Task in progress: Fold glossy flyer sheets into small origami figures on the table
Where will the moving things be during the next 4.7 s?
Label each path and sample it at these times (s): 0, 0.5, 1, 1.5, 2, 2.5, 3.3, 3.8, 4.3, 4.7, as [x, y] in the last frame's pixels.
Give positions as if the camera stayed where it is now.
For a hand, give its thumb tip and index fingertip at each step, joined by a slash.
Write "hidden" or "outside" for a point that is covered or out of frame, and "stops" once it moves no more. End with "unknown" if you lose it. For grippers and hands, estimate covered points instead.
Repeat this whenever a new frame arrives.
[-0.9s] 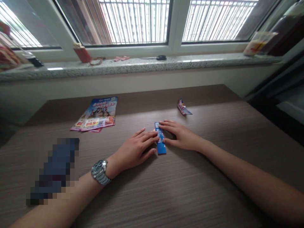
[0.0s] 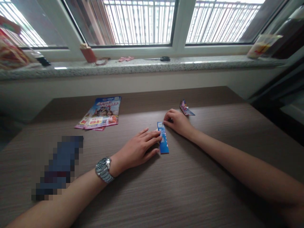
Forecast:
blue folded glossy flyer: [162, 137] [162, 137] [162, 137] [162, 138] [162, 137] [163, 137] [160, 135] [158, 132] [158, 132] [158, 135]
right hand: [164, 122]/[166, 123] [163, 129]/[164, 128] [166, 137]/[167, 137] [168, 145]/[169, 143] [169, 152]/[170, 148] [168, 134]/[163, 131] [166, 135]/[160, 131] [166, 136]/[163, 133] [165, 139]/[160, 134] [164, 141]/[159, 138]

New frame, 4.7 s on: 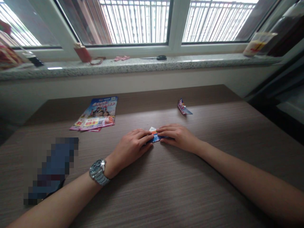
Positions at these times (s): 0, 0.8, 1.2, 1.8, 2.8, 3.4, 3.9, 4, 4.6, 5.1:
left hand: [151, 144]/[155, 138] [150, 140]/[154, 135] [147, 137]/[150, 133] [146, 136]/[150, 133] [152, 142]/[153, 140] [145, 139]/[147, 140] [150, 141]/[150, 139] [149, 142]/[151, 139] [147, 141]/[150, 138] [145, 139]/[149, 137]

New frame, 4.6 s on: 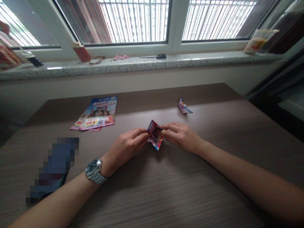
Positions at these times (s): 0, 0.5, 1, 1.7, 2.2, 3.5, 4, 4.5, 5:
left hand: [147, 140]/[150, 137] [145, 138]/[149, 136] [144, 137]/[147, 133] [145, 135]/[146, 131] [143, 133]/[146, 131] [150, 138]/[150, 130] [151, 138]/[152, 132] stops
right hand: [164, 137]/[159, 135] [165, 136]/[161, 134] [165, 135]/[162, 133] [165, 132]/[165, 131] [165, 132]/[165, 129] [161, 138]/[156, 131] [158, 140]/[154, 131] [159, 140]/[151, 133] [160, 141]/[151, 135]

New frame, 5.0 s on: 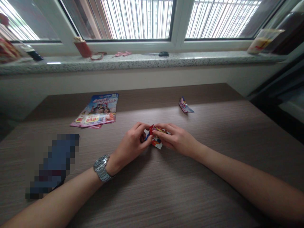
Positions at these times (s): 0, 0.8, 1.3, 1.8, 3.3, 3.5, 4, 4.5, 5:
right hand: [161, 139]/[152, 133] [161, 139]/[152, 132] [161, 139]/[152, 134] [161, 140]/[151, 135] [160, 135]/[160, 129] [160, 136]/[160, 129] [161, 135]/[161, 126] [162, 134]/[160, 127] [164, 134]/[162, 129]

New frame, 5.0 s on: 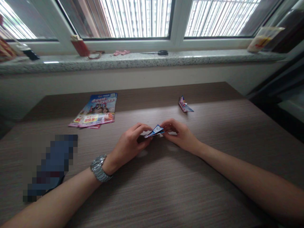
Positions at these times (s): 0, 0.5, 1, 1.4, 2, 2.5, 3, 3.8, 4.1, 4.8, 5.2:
blue folded glossy flyer: [155, 132] [155, 133] [155, 134] [156, 132] [156, 132] [155, 135] [154, 139] stops
left hand: [150, 138]/[153, 132] [148, 140]/[153, 133] [153, 147]/[155, 133] [152, 142]/[157, 133] [153, 144]/[156, 132] [152, 141]/[155, 136] [152, 139]/[151, 134] stops
right hand: [163, 134]/[162, 129] [160, 138]/[159, 129] [164, 136]/[158, 128] [162, 132]/[158, 126] [161, 135]/[160, 131] [162, 135]/[158, 133] [159, 138]/[155, 136] [156, 140]/[154, 132] [158, 139]/[153, 134] [157, 141]/[152, 135] [157, 142]/[152, 137]

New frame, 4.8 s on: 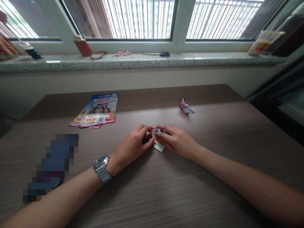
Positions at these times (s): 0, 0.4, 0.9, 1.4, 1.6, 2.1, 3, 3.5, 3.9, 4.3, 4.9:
left hand: [154, 139]/[155, 132] [153, 139]/[155, 132] [153, 140]/[155, 132] [153, 140]/[155, 131] [153, 140]/[155, 132] [153, 142]/[160, 136] [152, 145]/[160, 134] [152, 145]/[161, 133] [154, 145]/[162, 136] stops
right hand: [158, 142]/[154, 136] [158, 142]/[154, 137] [158, 143]/[154, 138] [158, 143]/[155, 139] [159, 142]/[155, 139] [162, 137]/[156, 132] [162, 137]/[156, 131] [162, 137]/[156, 130] [164, 135]/[158, 129] stops

